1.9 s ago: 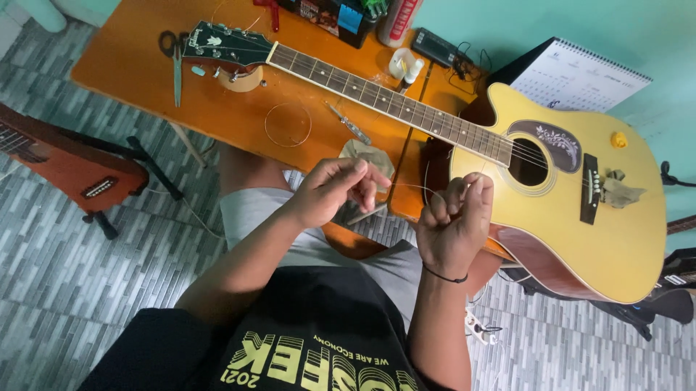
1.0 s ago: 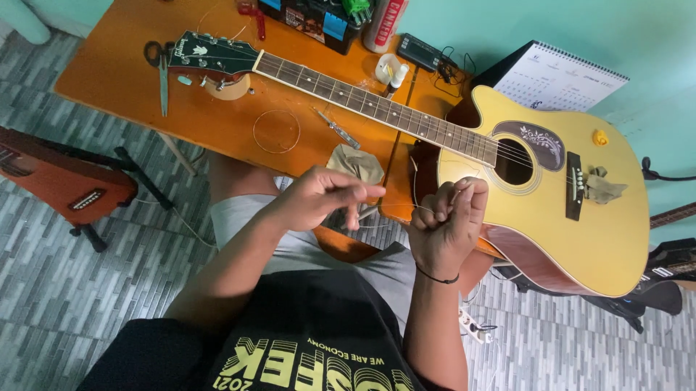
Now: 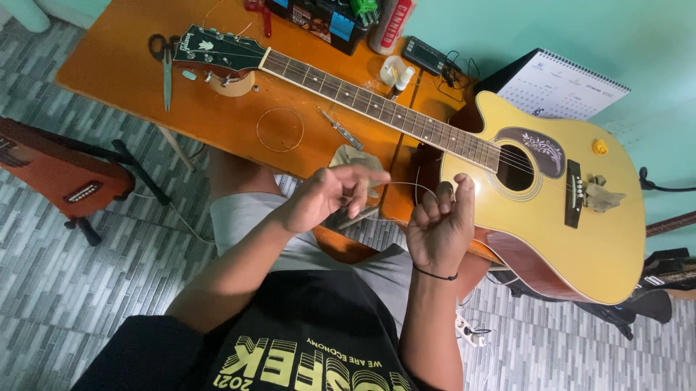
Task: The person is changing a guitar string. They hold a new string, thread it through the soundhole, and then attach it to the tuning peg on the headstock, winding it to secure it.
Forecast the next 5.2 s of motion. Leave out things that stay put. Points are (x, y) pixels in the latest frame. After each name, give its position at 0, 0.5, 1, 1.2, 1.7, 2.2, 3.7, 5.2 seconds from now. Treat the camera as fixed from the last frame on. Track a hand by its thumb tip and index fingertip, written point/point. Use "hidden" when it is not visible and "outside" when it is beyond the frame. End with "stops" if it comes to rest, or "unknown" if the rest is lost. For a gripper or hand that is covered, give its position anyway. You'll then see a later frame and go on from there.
thin metal guitar string: (411, 184) (393, 218) (399, 203) (399, 203) (412, 180) (409, 172) (410, 175) (395, 190)
left hand: (330, 171)/(386, 180) (346, 168)/(346, 210) (373, 203)/(356, 214) (374, 210)/(367, 209) (368, 184)/(389, 191) (356, 176)/(366, 181) (369, 196)/(396, 184) (335, 162)/(334, 162)
right hand: (465, 185)/(459, 181) (469, 193)/(460, 191) (464, 187)/(457, 186) (463, 183)/(455, 181) (463, 182)/(456, 179) (474, 187)/(467, 182) (445, 178)/(439, 175) (459, 183)/(455, 180)

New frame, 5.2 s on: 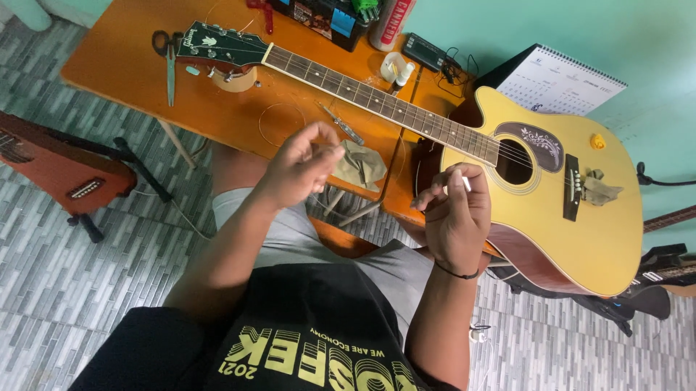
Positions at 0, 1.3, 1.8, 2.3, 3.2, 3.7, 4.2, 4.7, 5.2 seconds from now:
thin metal guitar string: (396, 182) (476, 156) (567, 135) (539, 146) (532, 153) (525, 157) (489, 154) (430, 124) (349, 83)
white bridge pin: (467, 184) hidden hidden (603, 178) (584, 181) (584, 183) hidden hidden hidden
left hand: (338, 155)/(337, 155) (410, 114)/(423, 120) (498, 83)/(502, 92) (497, 108)/(488, 117) (499, 119)/(490, 123) (489, 127)/(479, 131) (461, 108)/(450, 118) (407, 90)/(404, 99) (311, 70)/(317, 80)
right hand: (459, 175)/(455, 173) (541, 203)/(529, 212) (655, 193)/(655, 193) (605, 185)/(609, 180) (585, 187)/(586, 187) (584, 186)/(585, 188) (580, 187)/(580, 191) (537, 189)/(538, 191) (391, 101)/(394, 98)

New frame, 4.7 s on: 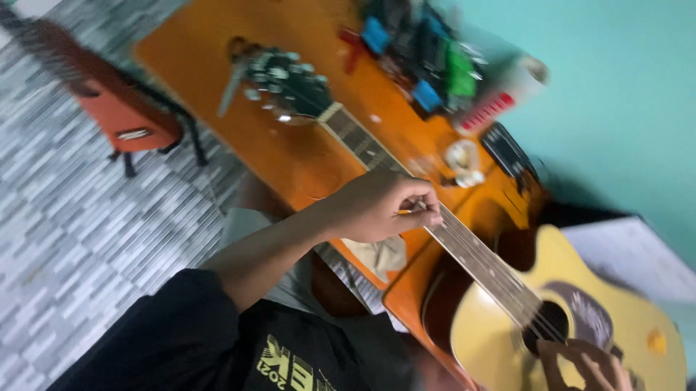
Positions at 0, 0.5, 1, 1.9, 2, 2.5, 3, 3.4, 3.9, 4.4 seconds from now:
thin metal guitar string: (457, 234) (377, 178) (283, 107) (267, 93) (264, 98) (266, 84) (267, 72) (262, 71) (258, 72) (263, 78)
left hand: (437, 221)/(432, 220) (335, 161)/(340, 166) (272, 106)/(272, 104) (257, 97)/(244, 72) (262, 98)/(246, 71) (270, 100)/(255, 73) (269, 80)/(266, 73) (263, 81)/(261, 72) (247, 77)/(247, 69) (261, 83)/(257, 77)
right hand: (549, 339)/(549, 345) (418, 210)/(423, 204) (289, 127)/(289, 109) (282, 96)/(279, 88) (273, 97)/(264, 89) (272, 73)/(269, 76) (273, 70)/(267, 68) (269, 70)/(259, 63) (275, 73)/(268, 73) (275, 79)/(269, 76)

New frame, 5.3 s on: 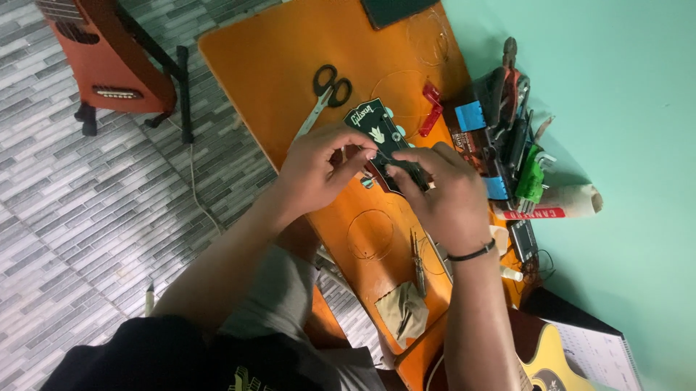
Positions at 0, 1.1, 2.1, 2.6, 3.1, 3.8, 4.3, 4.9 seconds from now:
left hand: (369, 152)/(374, 145) (376, 163)/(380, 156) (356, 154)/(355, 144) (364, 157)/(365, 148) stops
right hand: (398, 164)/(397, 155) (390, 162)/(393, 158) (404, 159)/(389, 158) (403, 164)/(388, 157) (404, 162)/(387, 164) (396, 160)/(383, 157) (395, 165)/(386, 163) (390, 160)/(388, 156)

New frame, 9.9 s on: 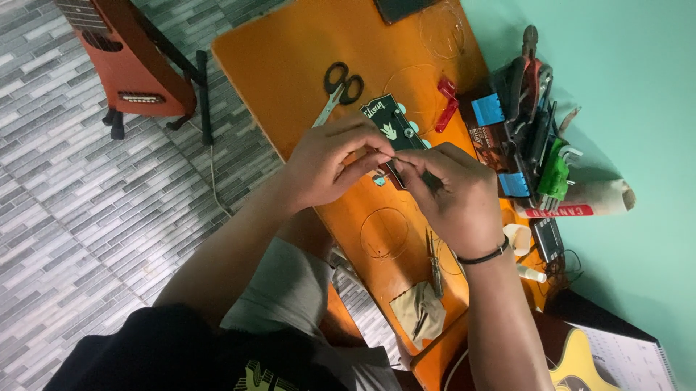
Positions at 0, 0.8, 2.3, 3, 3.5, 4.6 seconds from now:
left hand: (386, 156)/(390, 153) (375, 151)/(382, 142) stops

